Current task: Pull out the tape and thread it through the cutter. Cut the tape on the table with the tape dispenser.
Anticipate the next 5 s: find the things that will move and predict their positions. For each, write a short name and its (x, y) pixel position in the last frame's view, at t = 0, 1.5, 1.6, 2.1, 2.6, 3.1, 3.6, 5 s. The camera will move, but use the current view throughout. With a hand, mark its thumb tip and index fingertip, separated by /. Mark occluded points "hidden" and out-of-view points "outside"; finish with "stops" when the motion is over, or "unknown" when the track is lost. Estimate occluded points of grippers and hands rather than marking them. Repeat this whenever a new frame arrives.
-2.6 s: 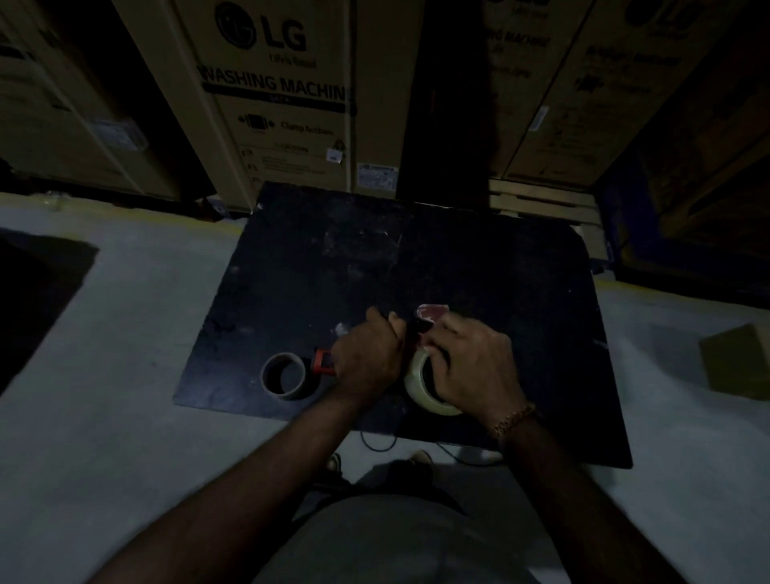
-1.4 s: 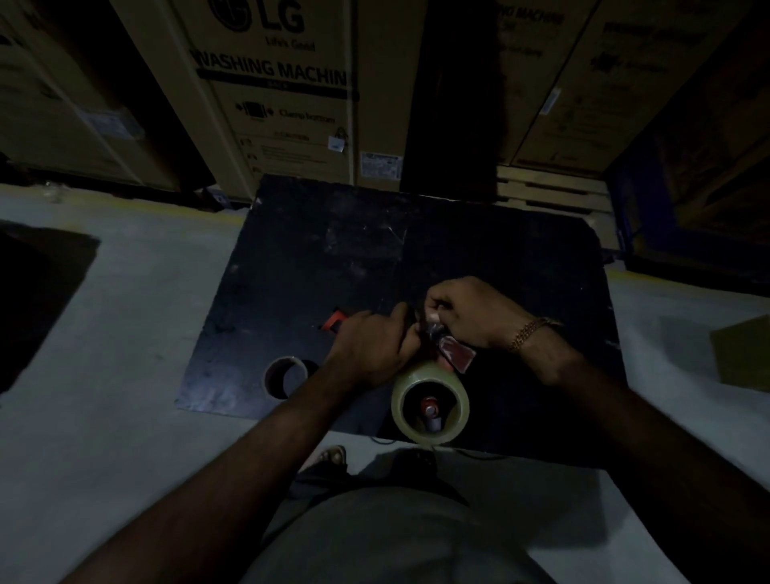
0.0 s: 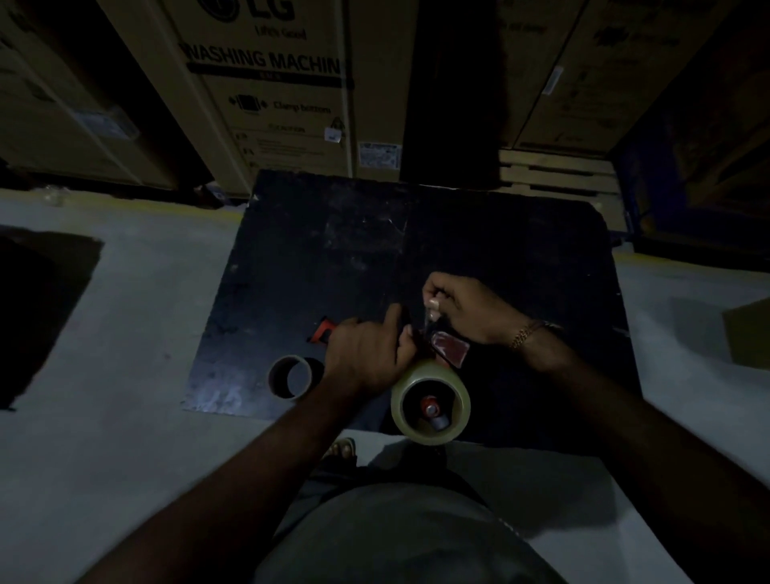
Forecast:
red tape dispenser with clear tape roll: (428, 365) (428, 357) (427, 354) (422, 334) (429, 317) (437, 309) (454, 325) (495, 473)
left hand: (409, 327)/(398, 319) (397, 305)/(394, 303) (389, 301)/(388, 293) (372, 297)/(386, 298) (373, 294)/(389, 304) (393, 310)/(409, 319) (433, 333)/(452, 344) (473, 414)/(471, 417)
right hand: (431, 300)/(431, 309) (497, 271)/(493, 274) (495, 265)/(490, 266) (497, 240)/(500, 224) (504, 310)/(459, 316) (432, 352)/(420, 354) (430, 376)/(440, 357) (499, 512)/(481, 516)

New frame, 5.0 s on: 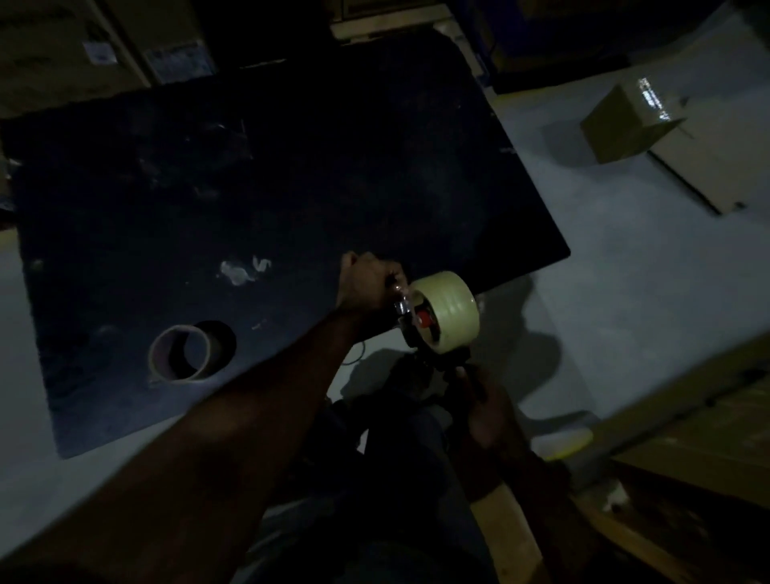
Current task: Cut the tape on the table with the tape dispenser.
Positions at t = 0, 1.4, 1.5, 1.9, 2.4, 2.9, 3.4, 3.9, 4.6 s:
red tape dispenser with clear tape roll: (440, 330) (431, 360) (442, 349) (434, 352) (428, 342) (446, 376) (484, 285) (393, 205) (339, 202)
left hand: (400, 290)/(401, 294) (410, 289)/(351, 217) (409, 289)/(351, 217) (408, 289)/(348, 213) (410, 288)/(346, 214) (411, 289)/(352, 218) (347, 255)/(323, 245) (279, 223)/(274, 256) (222, 204)/(210, 251)
right hand: (457, 362)/(444, 375) (448, 393)/(437, 402) (456, 386)/(444, 408) (447, 394)/(445, 393) (444, 375)/(433, 392) (466, 404)/(452, 435) (475, 315)/(472, 347) (394, 221)/(398, 258) (331, 239)/(340, 249)

